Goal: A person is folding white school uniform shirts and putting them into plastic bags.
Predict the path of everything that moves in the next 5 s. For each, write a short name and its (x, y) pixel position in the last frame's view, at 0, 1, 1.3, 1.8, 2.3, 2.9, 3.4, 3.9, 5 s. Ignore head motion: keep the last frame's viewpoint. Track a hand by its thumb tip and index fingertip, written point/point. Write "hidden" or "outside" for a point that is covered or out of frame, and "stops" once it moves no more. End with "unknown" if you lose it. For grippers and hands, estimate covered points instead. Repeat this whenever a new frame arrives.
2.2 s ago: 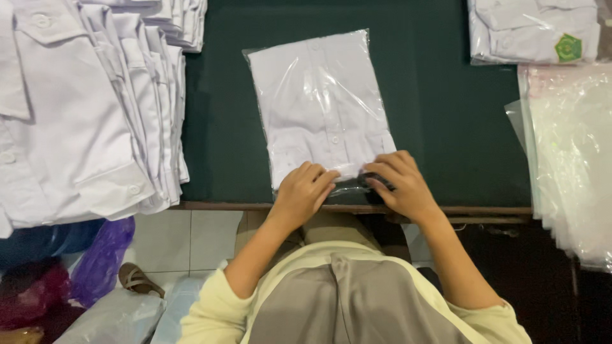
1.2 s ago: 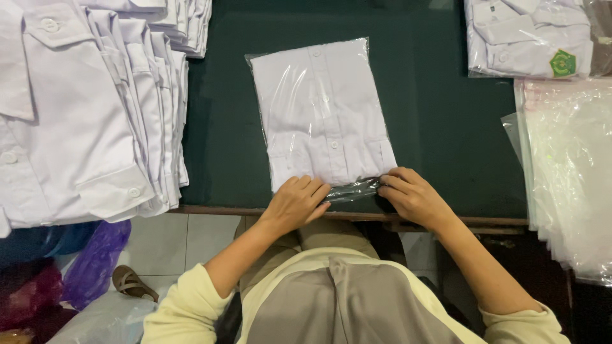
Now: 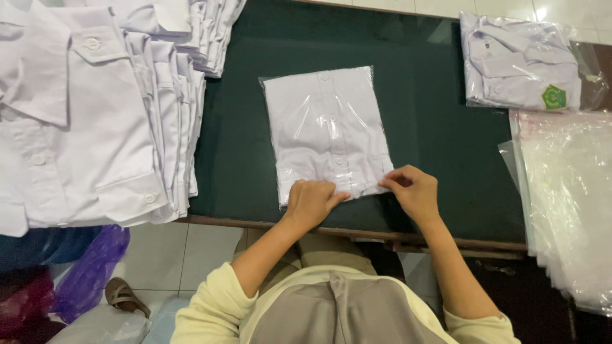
bagged white shirt: (327, 134) (327, 133) (326, 130) (325, 133) (324, 132) (325, 134) (325, 133) (325, 132) (334, 172)
left hand: (349, 202)/(327, 205) (350, 199)/(327, 207) (348, 198)/(329, 203) (293, 220)/(293, 218) (293, 218)/(289, 218) (286, 216)/(288, 211) (291, 208)/(287, 214) (303, 194)/(277, 201) (288, 239)/(313, 236)
right hand: (380, 186)/(386, 183) (375, 192)/(371, 182) (348, 199)/(342, 174) (350, 196)/(341, 174) (350, 195)/(341, 174) (350, 196)/(342, 174) (351, 196)/(342, 174) (352, 197)/(344, 176) (380, 236)/(364, 226)

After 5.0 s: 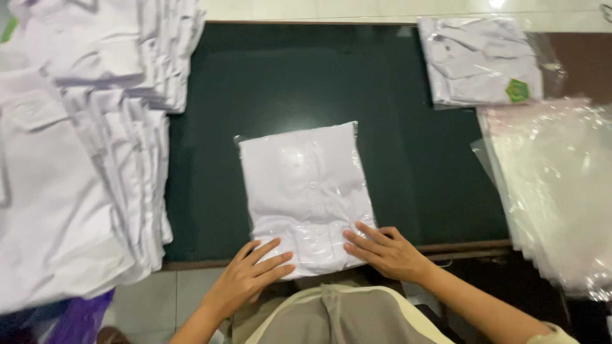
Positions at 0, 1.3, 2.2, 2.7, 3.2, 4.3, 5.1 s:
bagged white shirt: (308, 199) hidden (493, 52) (473, 47) (447, 40) hidden hidden
folded white shirt with green badge: (43, 186) (43, 186) (43, 186) (43, 186) (43, 186) (43, 186) outside
left hand: (269, 277)/(294, 271) (255, 195)/(262, 202) (257, 191)/(263, 196) (255, 193)/(261, 198) (255, 193)/(262, 196) (191, 249)/(113, 262) (38, 335)/(40, 290)

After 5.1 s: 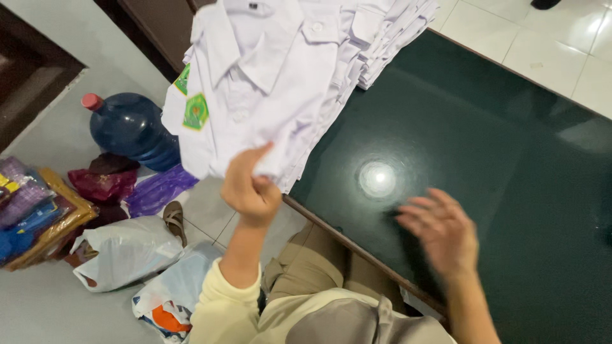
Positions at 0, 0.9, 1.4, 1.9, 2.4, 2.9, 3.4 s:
folded white shirt with green badge: (258, 91) (434, 197) (435, 198) (446, 198) (445, 202) stops
left hand: (260, 184)/(264, 155) (394, 254)/(394, 253) (386, 211)/(369, 205) (385, 176)/(374, 176) (403, 180)/(389, 182) (395, 171)/(385, 177) (388, 174)/(377, 179)
right hand: (448, 214)/(430, 198) (478, 199)/(467, 207) (480, 232)/(492, 231) (359, 229)/(391, 205) (377, 225)/(378, 222) (373, 236)/(371, 232) (374, 254)/(387, 220)

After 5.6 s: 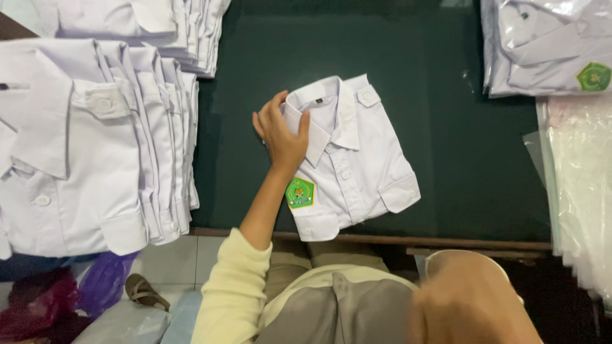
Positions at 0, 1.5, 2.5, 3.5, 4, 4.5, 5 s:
clear plastic bag: (584, 196) (584, 196) (584, 196) (584, 196) (584, 196) (584, 196) outside
left hand: (307, 118)/(288, 101) (297, 186)/(285, 195) (292, 193)/(278, 202) (324, 151)/(316, 120) stops
right hand: outside/(503, 331) (294, 224)/(306, 188) (309, 228)/(300, 199) (488, 172)/(492, 162) (591, 204)/(594, 205) (611, 208)/outside (596, 201)/(604, 203)

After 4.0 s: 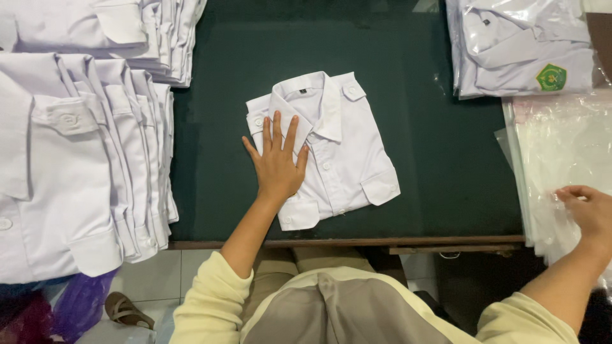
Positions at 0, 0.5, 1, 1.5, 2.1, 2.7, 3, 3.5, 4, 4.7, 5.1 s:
folded white shirt with green badge: (321, 151) (321, 151) (321, 151) (321, 151) (321, 151) (328, 149) (381, 166) (380, 173) (383, 179) (379, 184) (374, 185)
clear plastic bag: (569, 182) (569, 182) (601, 185) (544, 160) (253, 171) (237, 164) (231, 153) stops
left hand: (307, 152)/(296, 122) (309, 152)/(298, 123) (309, 153)/(299, 123) (302, 152)/(292, 125) (235, 184)/(211, 165) (290, 218)/(272, 184) (280, 185)/(257, 163) (329, 183)/(316, 178) (354, 174)/(331, 172) (362, 175)/(341, 162) (371, 189)/(341, 172)
right hand: (559, 193)/(562, 193) (577, 195)/(589, 168) (563, 189)/(570, 191) (516, 143)/(522, 140) (318, 147)/(318, 123) (362, 155)/(383, 143) (424, 148)/(429, 147) (384, 145)/(418, 131) (392, 159)/(417, 152) (363, 210)/(393, 154) (352, 188)/(385, 155)

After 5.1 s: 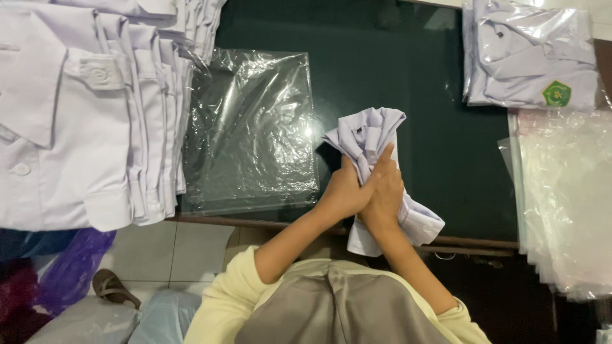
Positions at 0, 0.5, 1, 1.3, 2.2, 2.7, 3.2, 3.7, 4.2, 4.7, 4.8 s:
folded white shirt with green badge: (380, 180) (408, 169) (441, 181) (433, 219) (389, 198) (399, 182) (411, 173) (437, 181) (436, 168) (440, 170) (407, 166)
clear plastic bag: (251, 133) (250, 141) (285, 130) (292, 126) (353, 123) (400, 135) (418, 163) (451, 188) (448, 173) (455, 180) (432, 183)
left hand: (379, 181)/(349, 164) (246, 237)/(253, 204) (309, 205)/(318, 184) (329, 183)/(334, 164) (391, 220)/(405, 194) (429, 259)/(447, 229) (428, 292)/(446, 259) (427, 264)/(385, 184) (365, 214)/(373, 207) (350, 225)/(354, 225) (333, 207)/(340, 204)
right hand: (359, 180)/(394, 151) (402, 174)/(413, 151) (439, 174)/(448, 174) (427, 231)/(415, 211) (383, 205)/(387, 183) (389, 192)/(401, 171) (402, 183)/(421, 167) (403, 170)/(426, 153) (410, 165)/(437, 146) (398, 164)/(429, 137) (392, 165)/(424, 137)

